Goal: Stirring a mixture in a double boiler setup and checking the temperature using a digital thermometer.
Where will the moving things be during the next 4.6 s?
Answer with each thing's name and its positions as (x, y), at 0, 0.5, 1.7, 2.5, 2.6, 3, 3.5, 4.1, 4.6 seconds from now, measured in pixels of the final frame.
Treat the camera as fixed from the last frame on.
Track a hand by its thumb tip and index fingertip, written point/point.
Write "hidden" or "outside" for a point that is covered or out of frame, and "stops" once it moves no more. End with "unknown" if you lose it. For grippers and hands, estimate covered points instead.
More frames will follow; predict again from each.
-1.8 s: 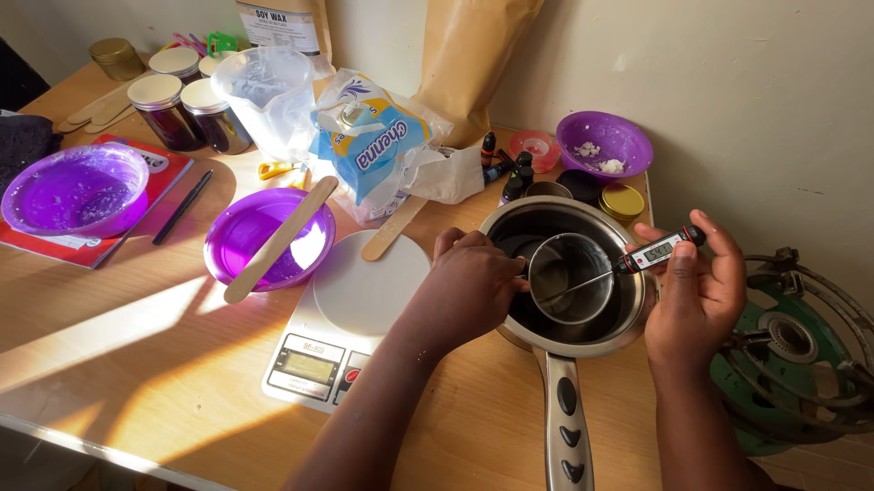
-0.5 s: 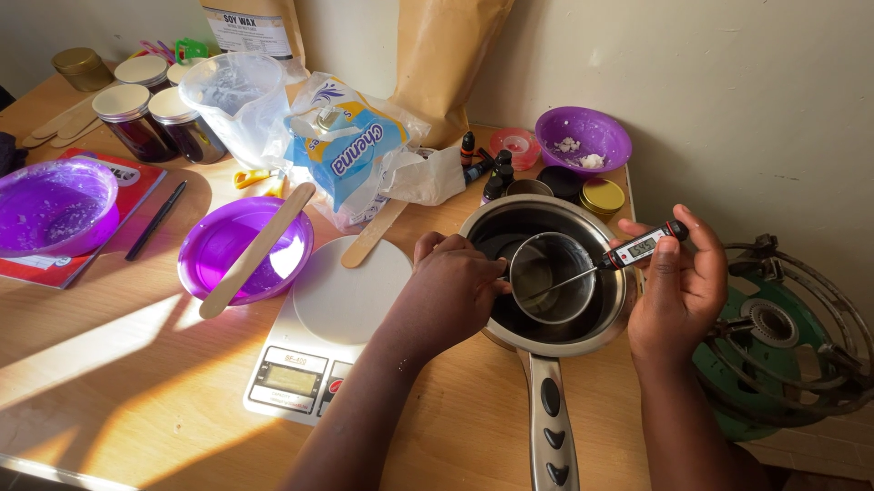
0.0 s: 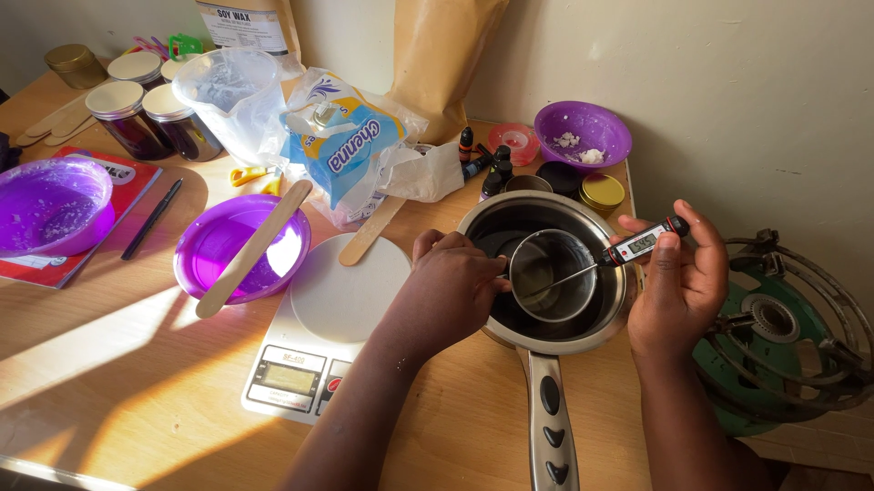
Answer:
right hand: (668, 237)/(678, 208) (671, 237)/(679, 208) (669, 237)/(678, 209) (663, 238)/(675, 208) (663, 238)/(675, 209) (663, 238)/(677, 209) (661, 239)/(663, 221) (654, 239)/(666, 224) (644, 241)/(666, 225)

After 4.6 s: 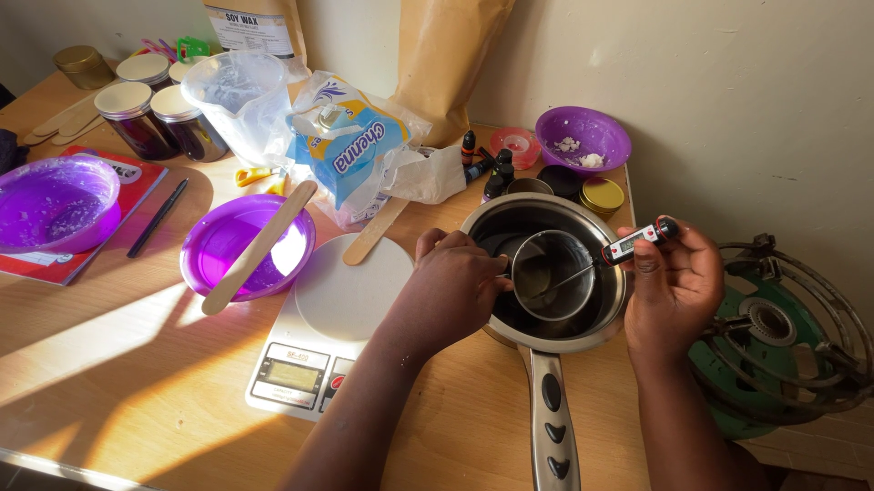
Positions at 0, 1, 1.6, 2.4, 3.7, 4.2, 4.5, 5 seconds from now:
digital probe thermometer: (620, 250) (623, 249) (625, 250) (624, 250) (626, 251) (643, 252) (652, 250) (637, 247)
right hand: (644, 241)/(665, 226) (665, 240)/(662, 212) (668, 240)/(663, 212) (668, 239)/(662, 212) (669, 239)/(664, 213) (691, 244)/(690, 220) (701, 248)/(705, 230) (681, 246)/(687, 226)

